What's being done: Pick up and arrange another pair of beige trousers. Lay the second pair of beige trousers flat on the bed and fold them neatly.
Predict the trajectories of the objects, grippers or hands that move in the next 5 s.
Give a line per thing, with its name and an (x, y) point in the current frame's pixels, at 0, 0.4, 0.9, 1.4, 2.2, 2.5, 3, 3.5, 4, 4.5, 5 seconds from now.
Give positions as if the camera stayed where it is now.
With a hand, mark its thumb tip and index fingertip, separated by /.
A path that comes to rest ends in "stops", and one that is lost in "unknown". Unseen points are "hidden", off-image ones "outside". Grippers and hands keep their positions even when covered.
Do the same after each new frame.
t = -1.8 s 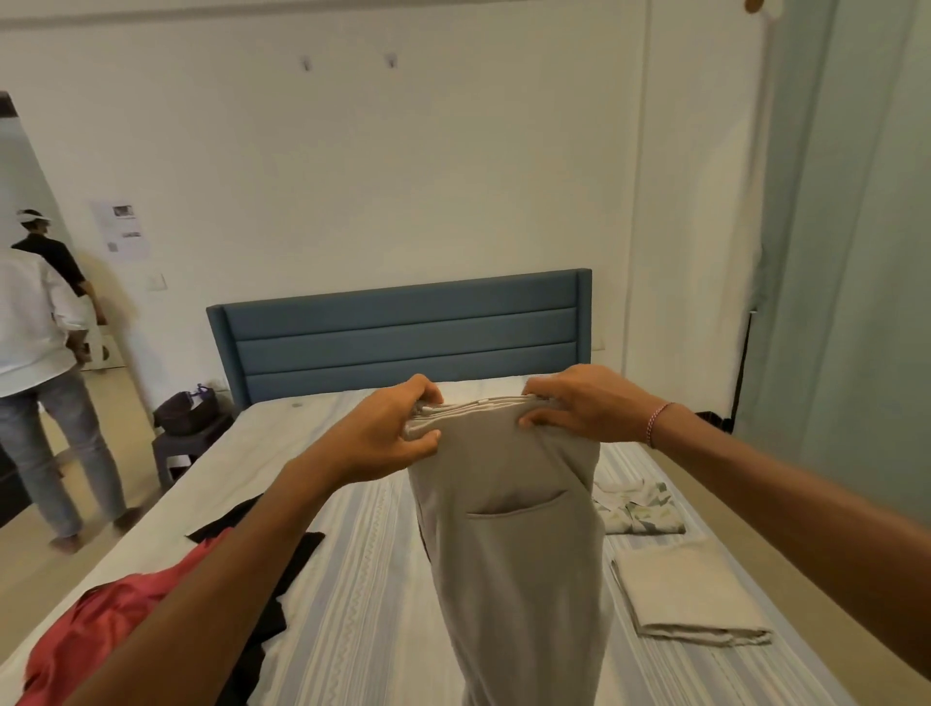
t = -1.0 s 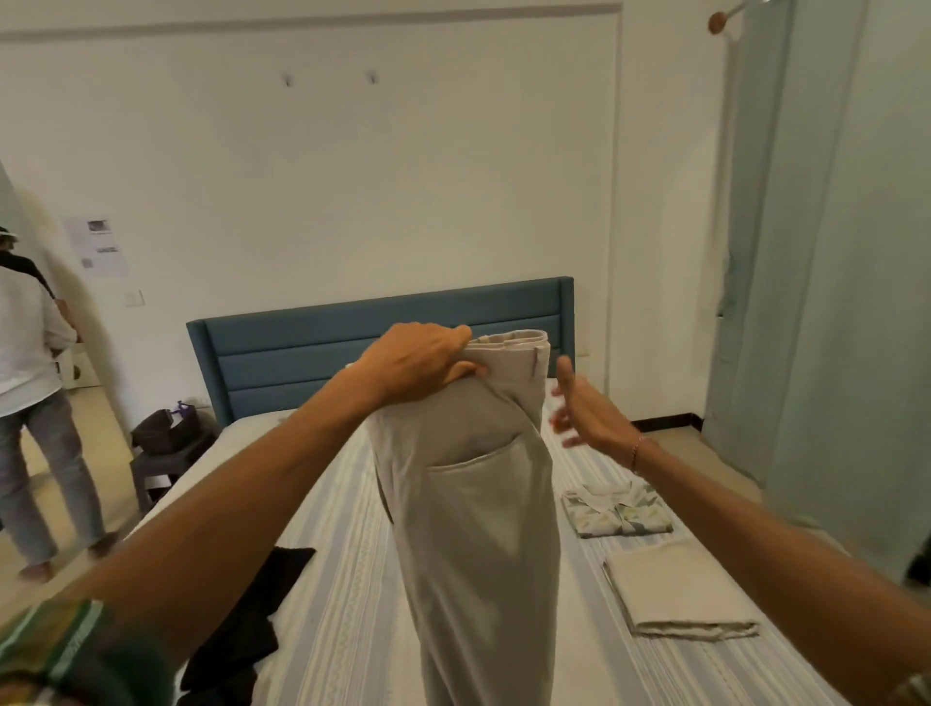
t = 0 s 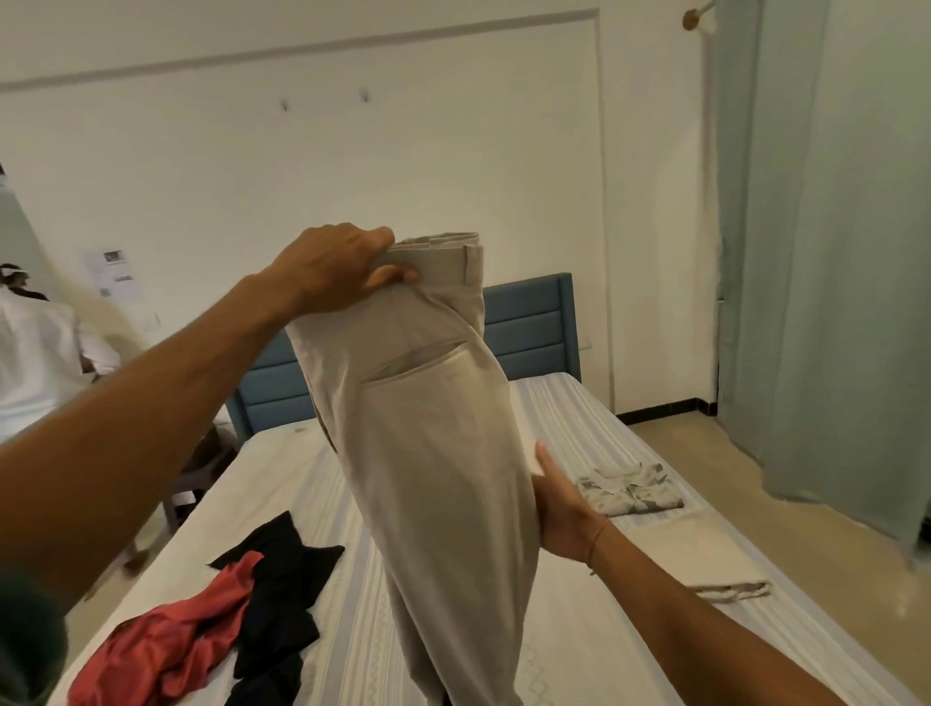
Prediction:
beige trousers: (436, 488) (463, 479) (585, 455) (641, 489) (587, 705) outside outside outside outside outside outside
left hand: (414, 275)/(374, 258) (415, 238)/(364, 221) (384, 141)/(308, 180) (419, 301)/(395, 318) (389, 697)/outside outside outside outside outside (637, 697)/(627, 689) (623, 666)/(620, 674)
right hand: (543, 437)/(490, 469) (593, 400)/(521, 431) (663, 327)/(646, 324) (684, 362)/(685, 380) (519, 588)/(567, 583) (485, 680)/(509, 684) (485, 679)/(505, 680) (494, 703)/(509, 677) outside/(608, 703) outside (842, 705)/(871, 699)

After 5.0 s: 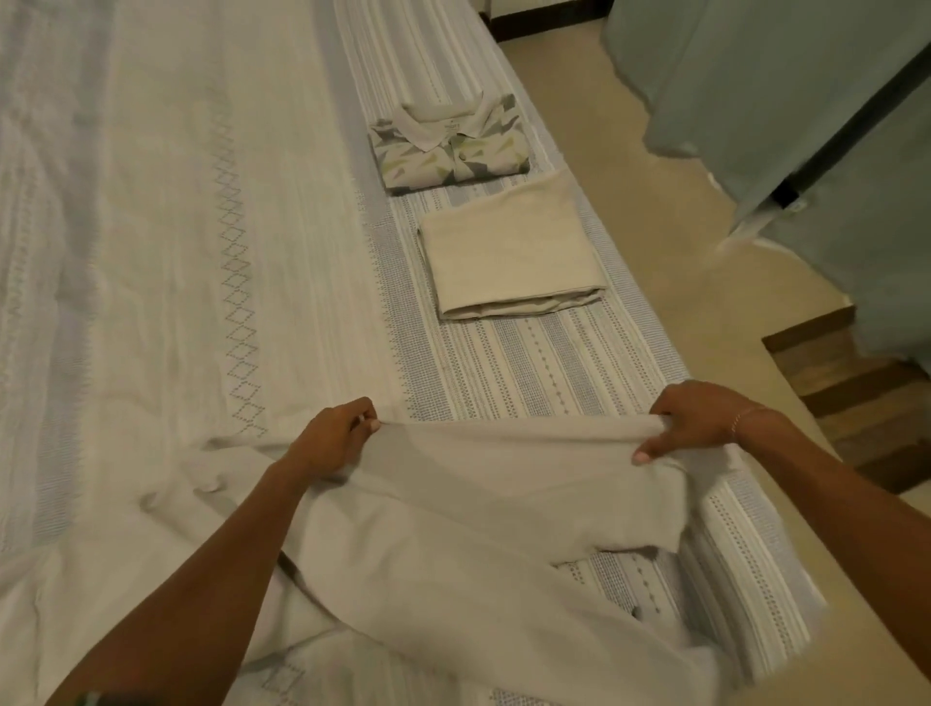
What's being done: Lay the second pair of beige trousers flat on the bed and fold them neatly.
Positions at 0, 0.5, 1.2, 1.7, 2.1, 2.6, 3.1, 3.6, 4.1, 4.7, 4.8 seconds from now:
beige trousers: (371, 553) (408, 533) (385, 517) (389, 542) (356, 534) (330, 541) (369, 516) (404, 512) (409, 503) (410, 493) (413, 485)
left hand: (374, 420)/(366, 433) (464, 405)/(450, 421) (469, 417)/(464, 414) (404, 534)/(392, 548) (390, 618)/(377, 557) (434, 483)/(417, 466) (507, 457)/(481, 439) (547, 440)/(529, 455) (556, 436)/(528, 454) (543, 407)/(538, 409) (547, 391)/(541, 397)
right hand: (631, 458)/(667, 440) (696, 393)/(700, 397) (648, 418)/(662, 429) outside/(540, 662) (555, 616)/(551, 600) (635, 460)/(619, 444) (643, 464)/(644, 389) (713, 404)/(733, 409) (725, 459)/(733, 443) (704, 379)/(710, 378) (709, 371)/(714, 372)

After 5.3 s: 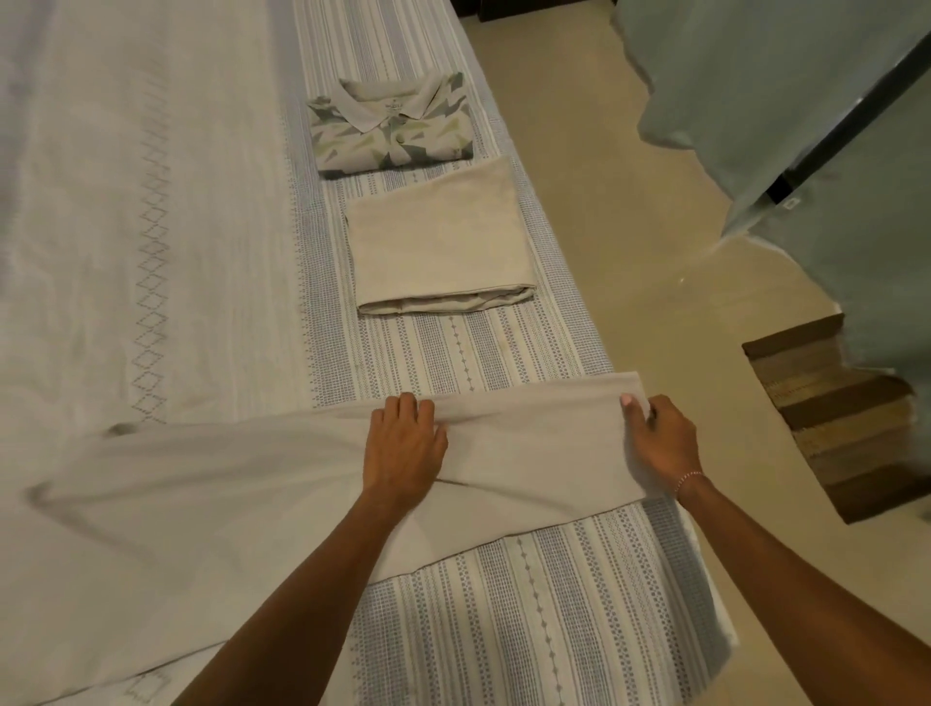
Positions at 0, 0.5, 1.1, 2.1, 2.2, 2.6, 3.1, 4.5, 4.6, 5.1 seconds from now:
beige trousers: (305, 502) (320, 515) (271, 522) (170, 547) (164, 553) (168, 545) (259, 513) (351, 494) (350, 495) (218, 548)
left hand: (436, 425)/(423, 423) (385, 395)/(376, 403) (291, 416)/(278, 414) (153, 416)/(93, 435) (152, 407)/(108, 432) (143, 435)/(138, 431) (285, 505)/(263, 447) (562, 499)/(564, 425) (553, 496)/(562, 432) (466, 375)/(476, 391)
right hand: (630, 397)/(640, 424) (628, 398)/(646, 417) (401, 440)/(402, 432) (134, 616)/(143, 510) (133, 624)/(139, 514) (161, 565)/(166, 508) (442, 437)/(456, 398) (627, 407)/(626, 408) (630, 407)/(623, 398) (449, 434)/(442, 386)

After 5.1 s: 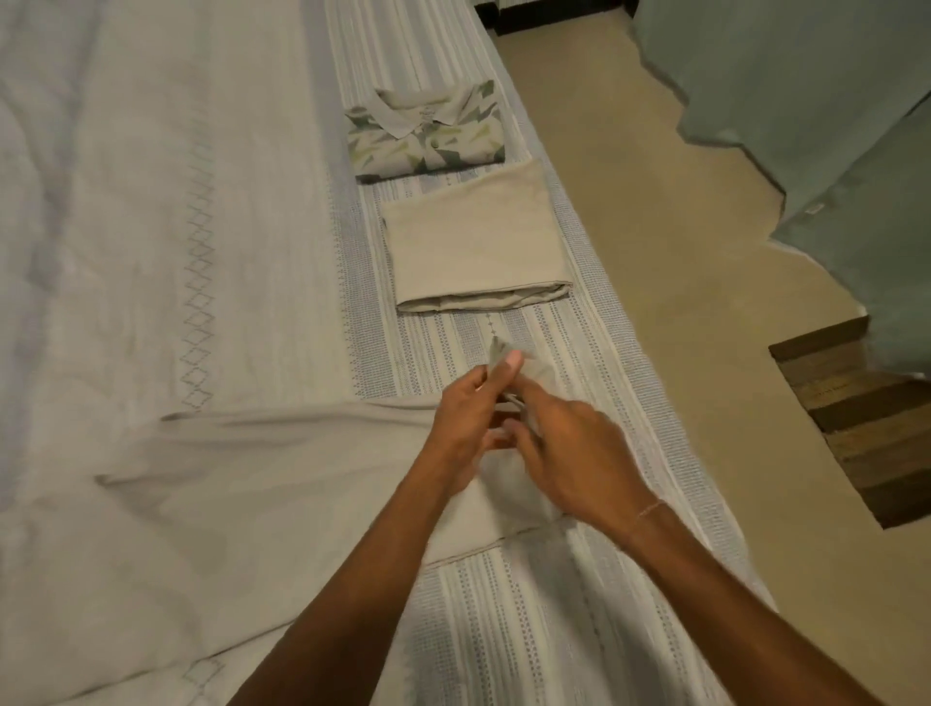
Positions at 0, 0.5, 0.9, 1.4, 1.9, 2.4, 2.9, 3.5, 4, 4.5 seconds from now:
beige trousers: (291, 524) (183, 543) (173, 550) (183, 549) (88, 593) (59, 592) (49, 596) (175, 555) (53, 589) (72, 563)
left hand: (523, 360)/(527, 379) (322, 455)/(361, 470) (314, 457)/(358, 463) (327, 471)/(302, 453) (318, 458)/(339, 444) (127, 503)/(159, 484) (172, 537)/(145, 493) (276, 519)/(246, 467) (177, 444)/(232, 441) (55, 501)/(101, 480)
right hand: (508, 418)/(498, 373) (379, 509)/(400, 449) (347, 497)/(378, 441) (474, 441)/(500, 438) (345, 456)/(341, 469) (217, 529)/(255, 471) (220, 508)/(249, 459) (346, 453)/(346, 462) (193, 459)/(207, 477) (90, 623)/(153, 508)

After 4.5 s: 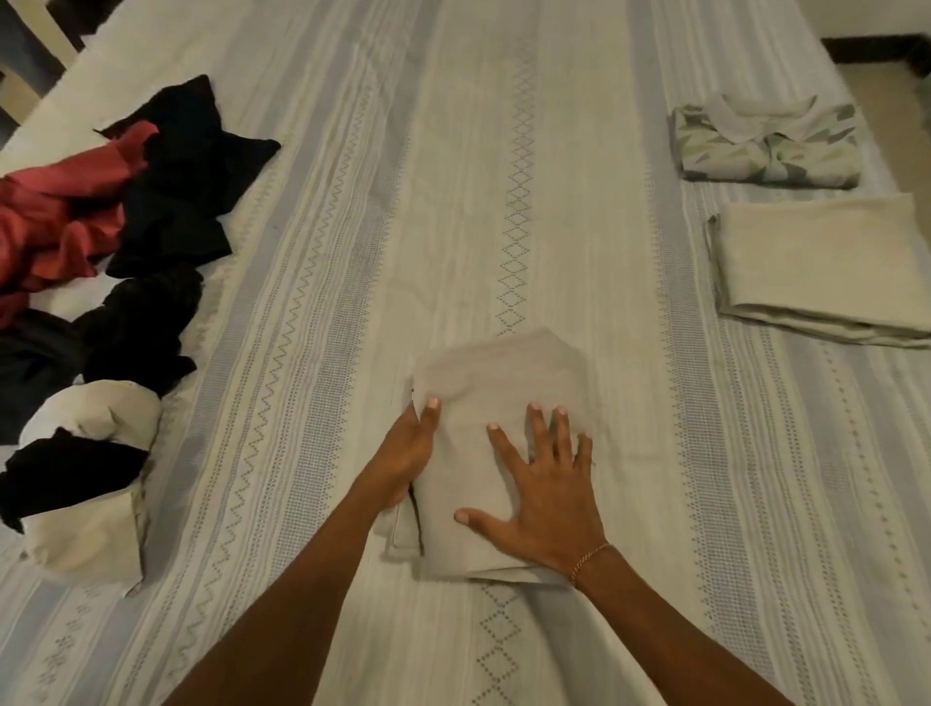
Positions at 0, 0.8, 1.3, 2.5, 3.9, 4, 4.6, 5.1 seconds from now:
beige trousers: (498, 451) (493, 448) (533, 456) (847, 246) (889, 253) stops
left hand: (437, 390)/(443, 385) (429, 403)/(403, 435) (465, 386)/(472, 423) (811, 211)/(765, 190) (770, 299)/(743, 149) (730, 314)/(704, 147) (432, 399)/(361, 182) (130, 542)/(19, 373)
right hand: (460, 510)/(497, 425) (429, 479)/(473, 431) (595, 423)/(584, 433) (914, 232)/(927, 204) (828, 245)/(834, 157) (806, 264)/(817, 156) (544, 325)/(519, 166) (266, 385)/(199, 261)

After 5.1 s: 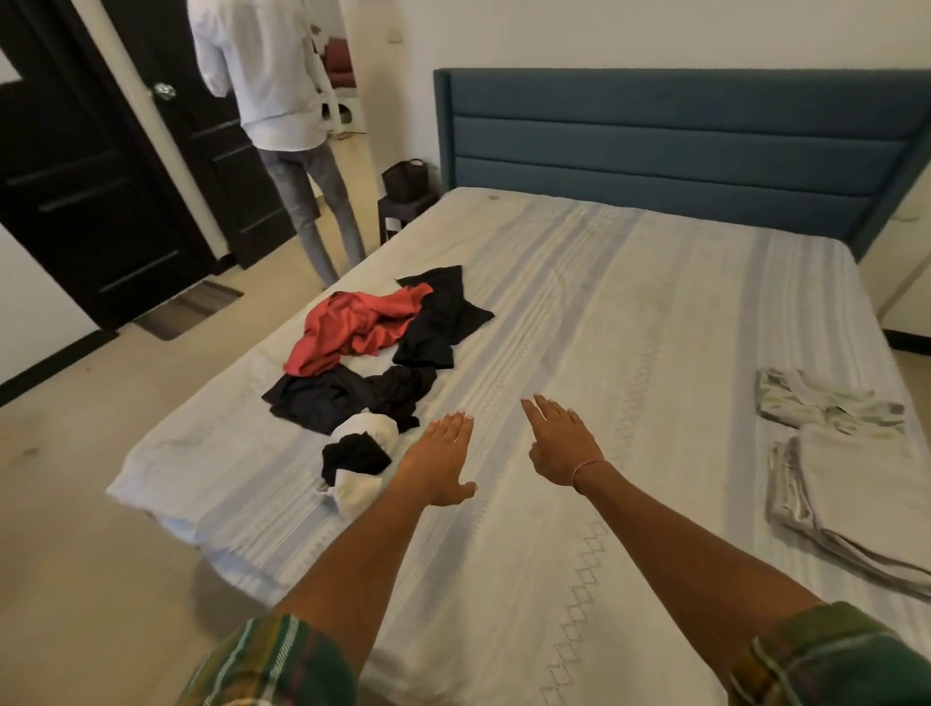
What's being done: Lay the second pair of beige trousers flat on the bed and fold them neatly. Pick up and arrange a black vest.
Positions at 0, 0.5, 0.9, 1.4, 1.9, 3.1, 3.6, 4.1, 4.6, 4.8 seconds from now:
black vest: (354, 457) (354, 457) (357, 460) (334, 433) (332, 342) (596, 332) (706, 430) (666, 392) (666, 404) (661, 408)
left hand: (477, 479)/(467, 411) (365, 494)/(362, 449) (329, 492)/(327, 463) (331, 443)/(313, 427) (284, 327)/(296, 309) (543, 160)/(560, 186) (729, 179)/(727, 228) (738, 161)/(747, 184) (639, 140)/(657, 159) (645, 134)/(652, 166)
right hand: (535, 443)/(529, 394) (407, 472)/(407, 448) (357, 457)/(390, 445) (313, 397)/(325, 407) (324, 292)/(321, 298) (636, 192)/(652, 126) (702, 238)/(685, 207) (736, 298)/(717, 303) (829, 236)/(786, 229) (843, 218)/(811, 230)

